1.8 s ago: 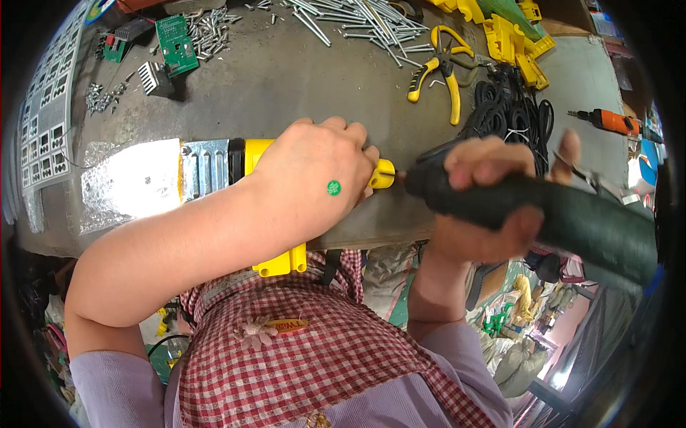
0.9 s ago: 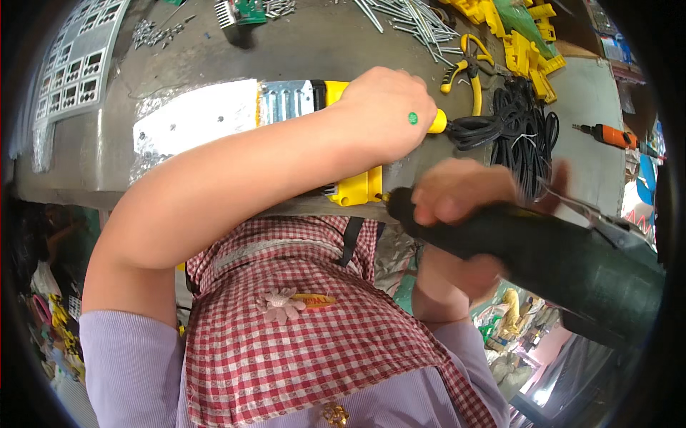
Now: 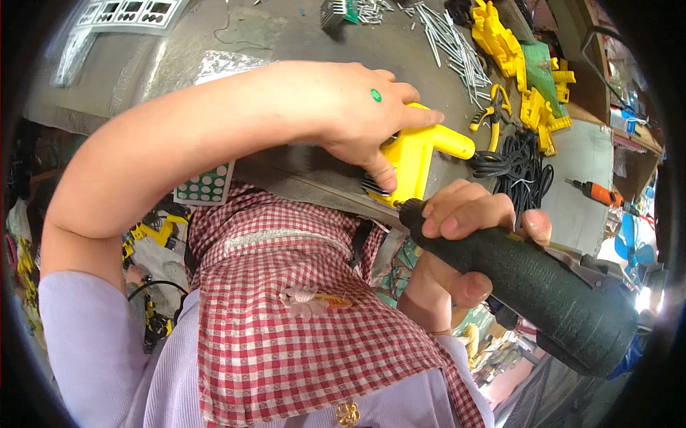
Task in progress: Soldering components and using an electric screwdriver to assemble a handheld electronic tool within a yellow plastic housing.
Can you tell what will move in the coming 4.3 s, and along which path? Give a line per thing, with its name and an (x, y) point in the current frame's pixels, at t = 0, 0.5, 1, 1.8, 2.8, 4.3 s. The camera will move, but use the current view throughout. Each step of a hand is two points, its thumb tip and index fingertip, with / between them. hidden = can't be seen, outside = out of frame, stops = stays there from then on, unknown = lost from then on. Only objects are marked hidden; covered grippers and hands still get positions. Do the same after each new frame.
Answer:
dark green electric screwdriver: (520, 273) (535, 255) (566, 166) (495, 201) (486, 187) (471, 174)
assembled yellow tool with blade and cord: (413, 144) (407, 151) (392, 189) (390, 174) (391, 167) (366, 192)
left hand: (381, 161)/(431, 110) (359, 148)/(424, 137) (356, 182)/(404, 176) (352, 199)/(376, 106) (348, 191)/(385, 79) (330, 214)/(362, 146)
right hand: (475, 320)/(536, 207) (504, 293)/(555, 174) (525, 202)/(545, 101) (540, 210)/(529, 182) (531, 194)/(519, 167) (514, 172)/(497, 144)

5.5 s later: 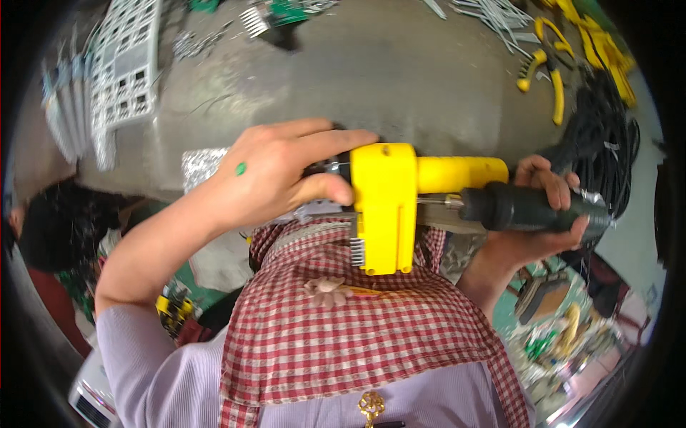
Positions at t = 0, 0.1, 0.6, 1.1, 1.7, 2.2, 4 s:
dark green electric screwdriver: (531, 209) (529, 208) (541, 205) (540, 181) (544, 183) (545, 183) (610, 152)
assembled yellow tool with blade and cord: (383, 187) (386, 189) (383, 188) (374, 190) (386, 195) (385, 193) (400, 179)
left hand: (352, 207)/(356, 129) (354, 208)/(360, 132) (348, 208)/(350, 127) (340, 227)/(325, 135) (342, 227)/(342, 145) (342, 225)/(342, 143) (319, 172)/(328, 103)
right hand: (586, 218)/(575, 179) (585, 220)/(573, 179) (593, 225)/(576, 169) (607, 182)/(583, 136) (597, 184)/(583, 145) (600, 180)/(584, 141) (589, 299)/(609, 256)

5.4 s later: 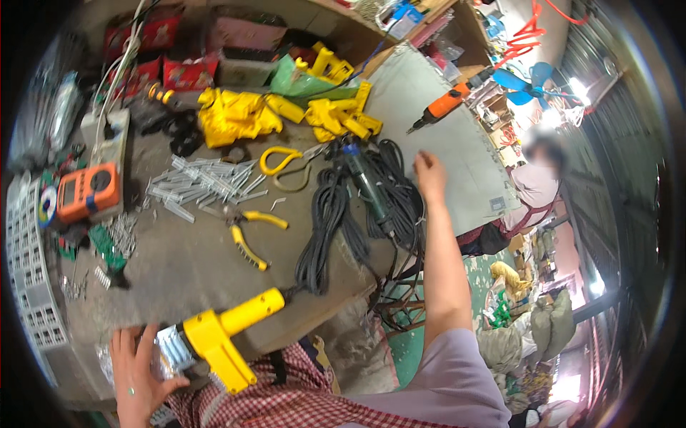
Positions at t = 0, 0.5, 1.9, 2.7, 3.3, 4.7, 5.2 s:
assembled yellow tool with blade and cord: (211, 337) (207, 342) (205, 337) (207, 338) (178, 336) outside outside
orange air screwdriver with coiled hose: (445, 104) (461, 94) (281, 265) (304, 260) (393, 165) hidden (384, 248)
left hand: (186, 386)/(144, 334) (186, 344)/(161, 303) (195, 363)/(179, 313) (195, 361)/(178, 313) (244, 299)/(258, 266) outside unknown
right hand: (412, 152)/(416, 149) (482, 80)/(481, 81) (318, 232)/(302, 231) (341, 221)/(313, 222) (393, 181)/(405, 166) (137, 361)/(124, 348) (150, 357)/(141, 352)

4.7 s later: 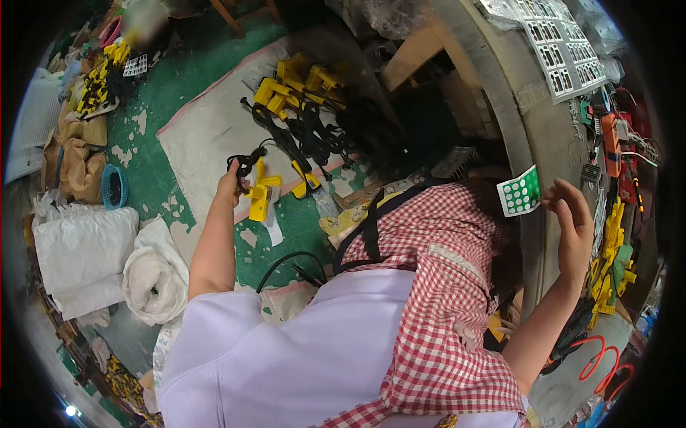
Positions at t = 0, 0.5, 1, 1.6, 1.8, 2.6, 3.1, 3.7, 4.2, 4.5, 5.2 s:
assembled yellow tool with blade and cord: (260, 195) (283, 190) (283, 190) hidden hidden hidden hidden hidden hidden hidden hidden
orange air screwdriver with coiled hose: hidden (547, 362) (547, 362) (547, 362) (547, 362) (547, 362) (525, 363) (566, 361) (578, 341) stops
bubble-wrapped metal blade with wires: hidden hidden outside (549, 200) (555, 204) (563, 216) (562, 217) (560, 212) (554, 221) (584, 253) (584, 253)
black plastic ring: hidden hidden hidden (605, 212) (598, 245) (560, 270) (556, 262) (557, 258) (566, 265) (571, 269) (582, 279)
black plastic ring: hidden hidden hidden (607, 206) (601, 237) stops
yellow plastic housing with handle: hidden hidden hidden hidden hidden hidden hidden (624, 247) (621, 244) (633, 255) (609, 208)
left hand: (236, 157)/(242, 171) outside unknown
right hand: (559, 202)/(556, 182) (543, 205)/(540, 192) (577, 253)/(576, 244) (595, 216)/(598, 218) (594, 245)/(594, 247) (555, 274)/(572, 266) (519, 371)/(530, 358) (561, 357)/(564, 363) (601, 240)/(606, 240) (587, 269)/(600, 262) (583, 268)/(588, 265)

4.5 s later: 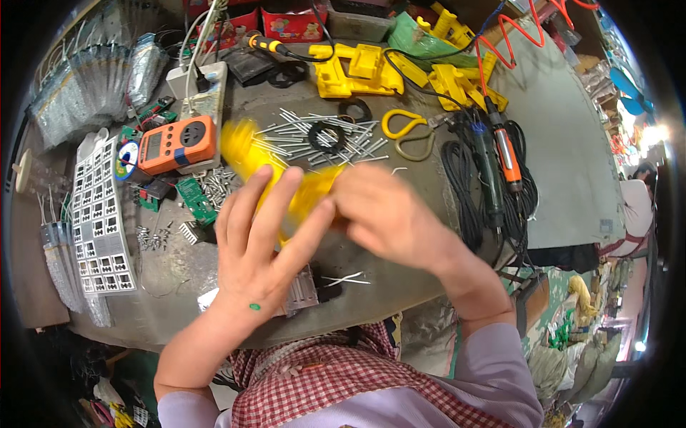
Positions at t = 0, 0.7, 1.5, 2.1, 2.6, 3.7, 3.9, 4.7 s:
bubble-wrapped metal blade with wires: (281, 294) (281, 294) (281, 294) (281, 294) (281, 294) (248, 290) (249, 290) (236, 291)
yellow plastic housing with handle: (281, 182) (229, 209) (267, 231) (278, 244) (282, 247) (330, 280) (346, 267) (353, 260)
long steel bolt: hidden hidden (321, 232) (250, 254) (251, 267) (331, 257) (342, 256) hidden
long steel bolt: hidden hidden hidden (333, 249) (345, 235) (390, 270) (396, 275) hidden
left hand: (304, 245)/(306, 197) (203, 223)/(219, 207) (246, 245)/(263, 216) (269, 263)/(269, 228) (281, 267)/(270, 229) (327, 301)/(322, 255) (327, 302)/(322, 257) (323, 294)/(313, 255)
right hand: (344, 226)/(337, 201) (396, 148)/(393, 139) (359, 237)/(352, 228) (358, 248)/(346, 241) (350, 234)/(362, 206) (390, 280)/(373, 252) (410, 268)/(390, 240) (366, 288)/(360, 259)

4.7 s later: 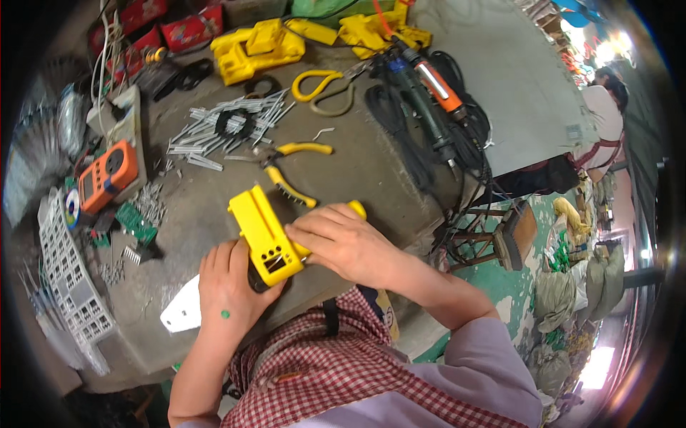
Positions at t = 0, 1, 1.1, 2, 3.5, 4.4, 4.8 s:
dark green electric screwdriver: (421, 107) (393, 209) (389, 214) (389, 211) (405, 226) (378, 160) (378, 160)
bubble-wrapped metal blade with wires: (195, 302) (189, 314) (187, 314) (195, 312) (208, 302) (198, 309) (198, 309)
black plastic ring: (256, 278) (252, 299) (251, 301) (255, 297) (248, 278) (243, 291) (241, 297)
yellow plastic housing with handle: (270, 235) (274, 264) (273, 265) (273, 264) (265, 256) (246, 278) (246, 278)
long steel bolt: hidden (308, 289) (307, 291) (312, 289) (305, 273) hidden hidden
sheet of green dot stickers: (188, 370) (188, 370) (188, 370) (188, 370) (188, 370) (206, 360) (195, 364)
left hand: (275, 280)/(248, 243) (274, 303)/(248, 263) (273, 304)/(245, 266) (274, 307)/(247, 263) (264, 295)/(246, 247) (210, 373)/(205, 365) (208, 362)/(203, 355)
right hand: (312, 262)/(294, 233) (438, 175)/(409, 161) (437, 179)/(409, 164) (437, 181)/(410, 160) (448, 208)/(429, 185) (236, 335)/(213, 323) (208, 363)/(199, 358)

